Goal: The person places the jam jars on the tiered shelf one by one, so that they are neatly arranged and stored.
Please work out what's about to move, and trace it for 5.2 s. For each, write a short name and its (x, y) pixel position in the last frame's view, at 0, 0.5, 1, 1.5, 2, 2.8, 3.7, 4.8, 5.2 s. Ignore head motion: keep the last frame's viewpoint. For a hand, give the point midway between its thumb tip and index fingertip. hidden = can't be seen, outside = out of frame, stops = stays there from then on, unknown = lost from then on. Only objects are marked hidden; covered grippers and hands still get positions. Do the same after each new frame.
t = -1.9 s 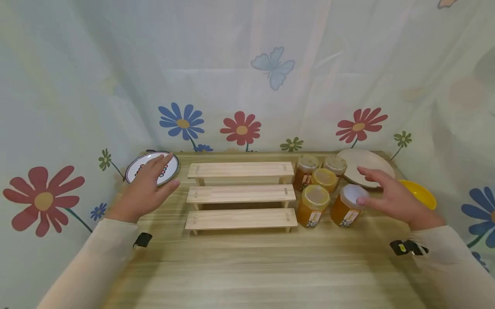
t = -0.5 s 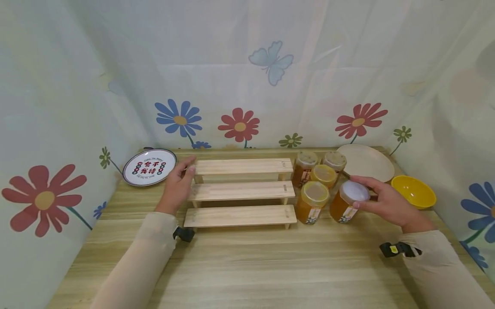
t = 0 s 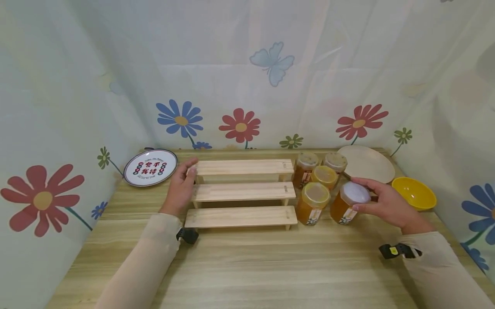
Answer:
honey jar with white lid: (348, 203) (351, 203) (357, 199) (352, 187) (322, 172) (296, 159) (292, 156) (281, 152) (278, 151)
right hand: (344, 191) (346, 190) (353, 184) (347, 171) (317, 156) (291, 145) (286, 140) (277, 137) (272, 136)

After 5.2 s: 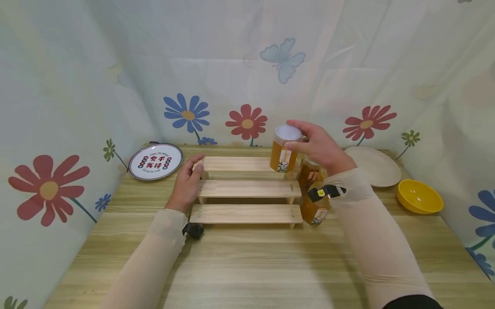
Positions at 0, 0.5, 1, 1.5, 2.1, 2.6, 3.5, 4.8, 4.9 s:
honey jar with white lid: (285, 149) (278, 147) (271, 147) (264, 147) (253, 147) (244, 146) (225, 146) (216, 146) (216, 146)
right hand: (280, 134) (274, 132) (267, 132) (259, 132) (248, 132) (238, 132) (218, 131) (222, 129) (227, 130)

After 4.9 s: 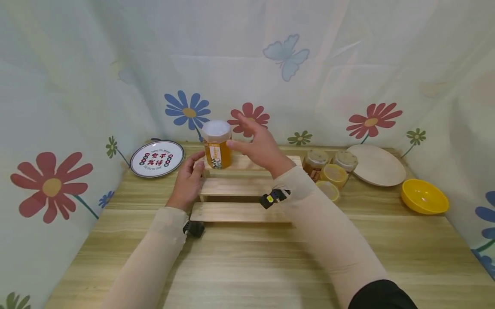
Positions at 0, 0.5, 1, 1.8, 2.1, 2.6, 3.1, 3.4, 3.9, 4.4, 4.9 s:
honey jar with yellow lid: (326, 196) (326, 196) (326, 196) (326, 196) (326, 196) (320, 199) (319, 200) (319, 201) (327, 186) (318, 174) (307, 166)
right hand: (228, 128) (265, 139) (302, 168) (315, 190) (316, 191) (314, 192) (312, 194) (312, 193) (325, 179) (320, 164) (313, 157)

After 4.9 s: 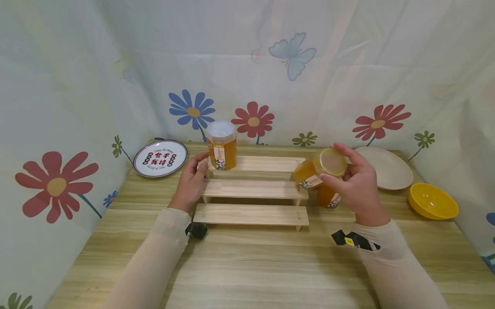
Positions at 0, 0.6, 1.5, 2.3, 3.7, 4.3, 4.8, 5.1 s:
honey jar with yellow lid: (319, 170) (316, 168) (312, 159) (304, 153) (288, 145) stops
right hand: (320, 159) (317, 157) (312, 143) (301, 135) (286, 128) (287, 129) (312, 143) (332, 151)

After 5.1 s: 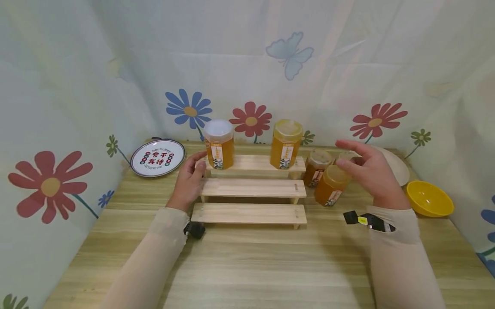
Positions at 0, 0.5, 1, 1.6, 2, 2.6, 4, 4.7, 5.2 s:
honey jar with yellow lid: (332, 185) (332, 185) (332, 186) (334, 187) (335, 188) (334, 189) (310, 188) (297, 183) (289, 182)
right hand: (329, 150) (336, 159) (325, 172) (326, 173) (327, 176) (326, 178) (305, 178) (292, 170) (284, 168)

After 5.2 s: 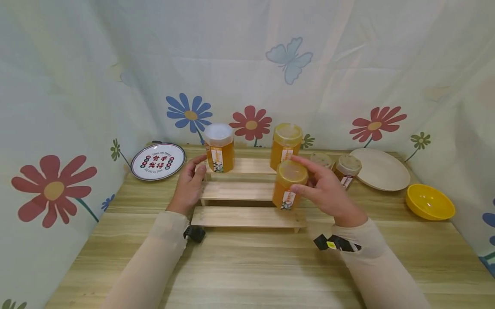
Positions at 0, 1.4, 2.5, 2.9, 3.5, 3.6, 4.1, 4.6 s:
honey jar with yellow lid: (289, 185) (262, 180) (255, 178) stops
right hand: (285, 171) (257, 165) (251, 163) (269, 163) (320, 147) (321, 148) (312, 155) (311, 157)

